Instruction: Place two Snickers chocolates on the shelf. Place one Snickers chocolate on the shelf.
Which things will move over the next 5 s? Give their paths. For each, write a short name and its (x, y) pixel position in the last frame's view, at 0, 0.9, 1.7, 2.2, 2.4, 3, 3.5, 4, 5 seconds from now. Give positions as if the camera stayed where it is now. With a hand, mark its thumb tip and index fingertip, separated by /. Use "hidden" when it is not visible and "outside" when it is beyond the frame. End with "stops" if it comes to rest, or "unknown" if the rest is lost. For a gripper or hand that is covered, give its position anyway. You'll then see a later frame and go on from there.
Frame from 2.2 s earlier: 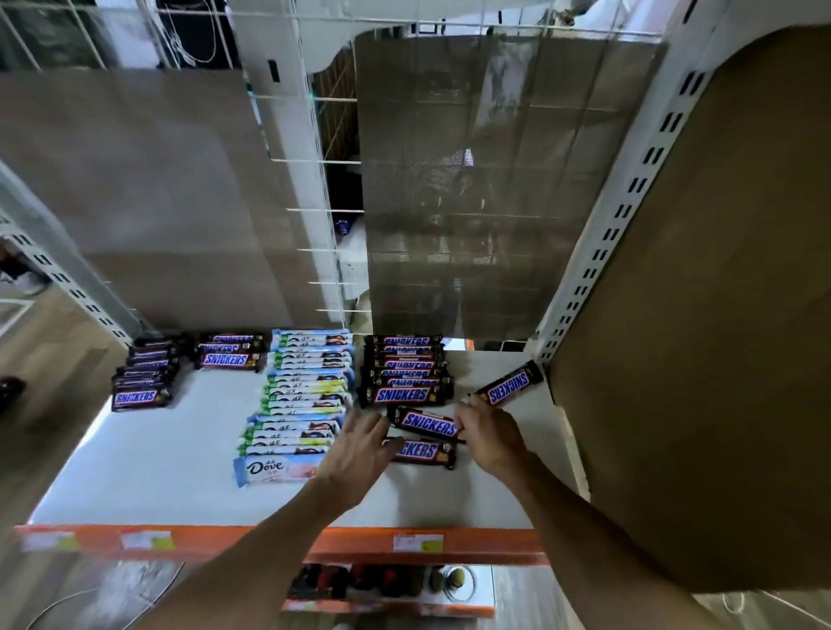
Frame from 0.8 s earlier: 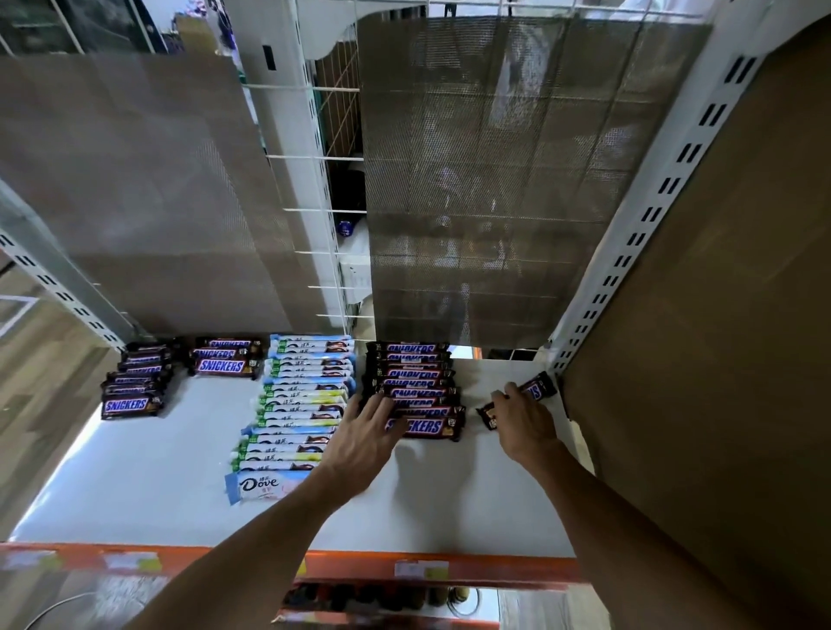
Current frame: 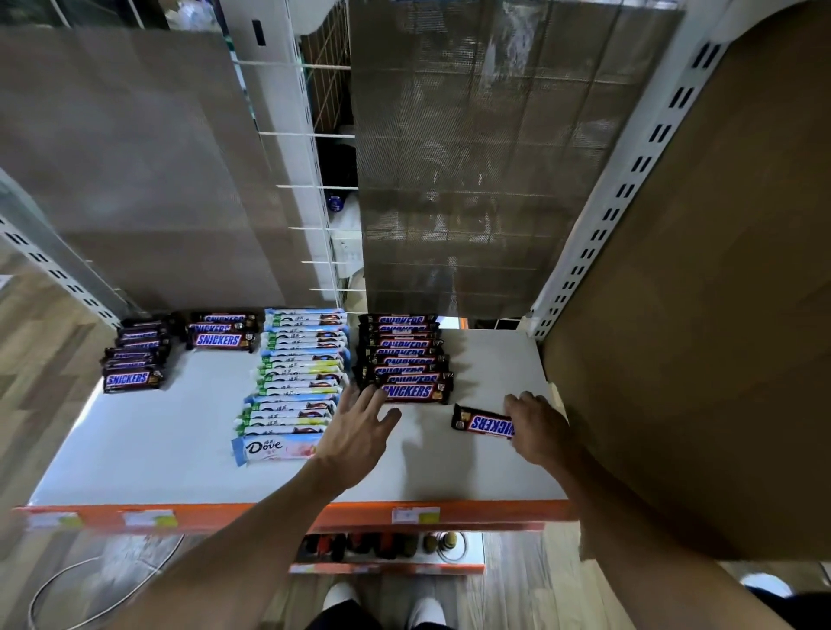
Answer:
Snickers chocolate bar: (490, 423) (423, 416) (399, 403) (404, 405) (404, 405) (402, 404) (404, 405) (410, 402) (413, 399)
left hand: (375, 431)/(384, 415) (364, 435)/(370, 393) (362, 420)/(356, 382) (381, 417)/(370, 364) (385, 417)/(375, 352) (391, 412)/(386, 334) (395, 409)/(392, 335) (394, 406)/(392, 327) (400, 404)/(403, 327)
right hand: (507, 436)/(508, 410) (460, 445)/(455, 418) (434, 408)/(431, 391) (417, 411)/(428, 351) (417, 415)/(434, 340) (414, 415)/(419, 334) (416, 413)/(414, 340) (426, 410)/(421, 336) (428, 408)/(419, 336)

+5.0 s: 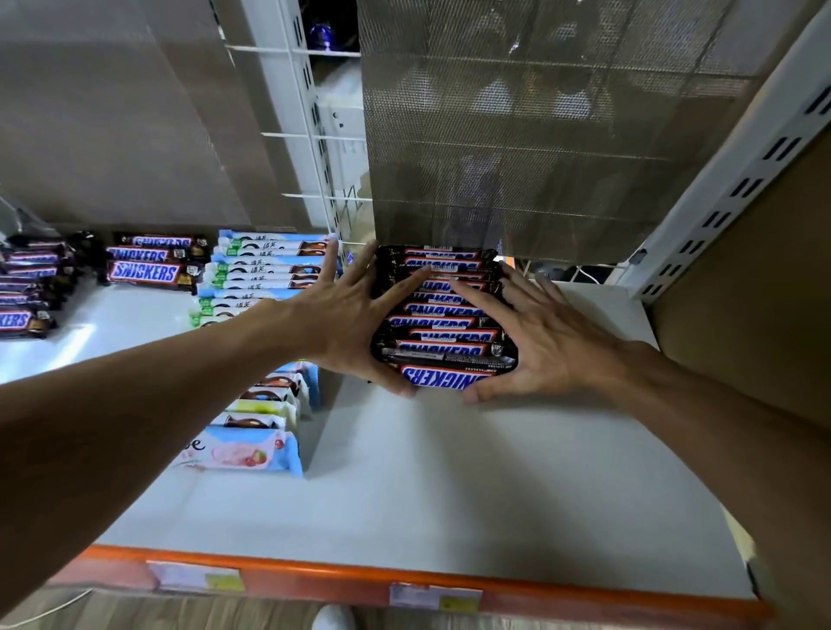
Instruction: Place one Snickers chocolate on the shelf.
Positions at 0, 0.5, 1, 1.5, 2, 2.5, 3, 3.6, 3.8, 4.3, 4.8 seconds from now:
Snickers chocolate bar: (441, 378) (440, 373) (408, 376) stops
left hand: (417, 387)/(429, 261) (421, 380)/(422, 255) (366, 380)/(352, 253) (172, 497)/(160, 327) (202, 476)/(196, 324) (181, 483)/(185, 327) (206, 455)/(212, 317) (205, 460)/(206, 316) (206, 456)/(212, 317) (202, 461)/(201, 313) (95, 320)/(105, 242)
right hand: (466, 397)/(455, 276) (457, 386)/(460, 269) (389, 367)/(402, 265) (251, 491)/(268, 322) (243, 469)/(265, 318) (237, 476)/(267, 319) (239, 445)/(273, 318) (244, 453)/(269, 316) (239, 447)/(270, 317) (242, 459)/(266, 316) (214, 309)/(241, 266)

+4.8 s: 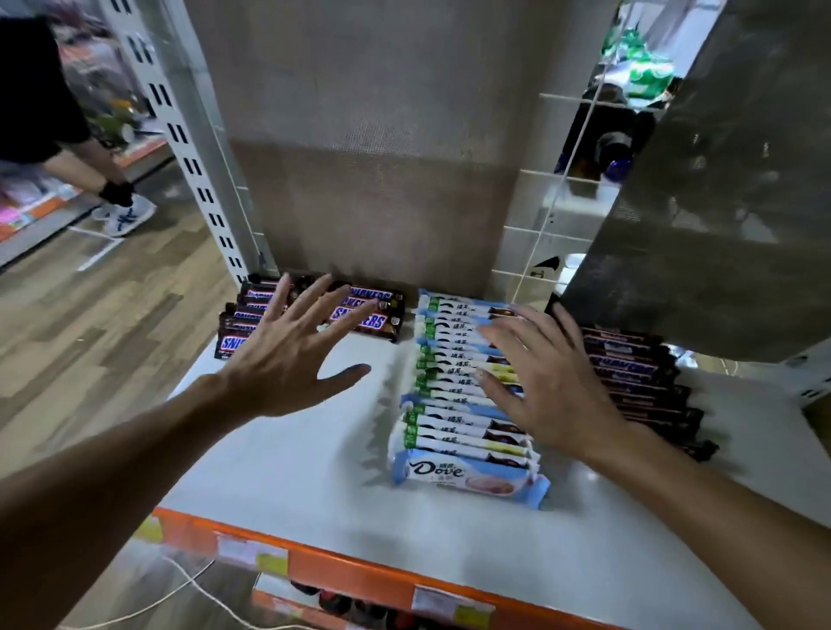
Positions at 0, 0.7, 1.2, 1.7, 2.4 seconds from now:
left hand: (369, 363)/(375, 299) (336, 334)/(336, 287) (331, 318)/(338, 300) (338, 332)/(349, 288) (252, 367)/(236, 291)
right hand: (476, 369)/(481, 332) (380, 314)/(384, 303) (378, 315)/(386, 297) (376, 318)/(386, 292) (254, 369)/(261, 296)

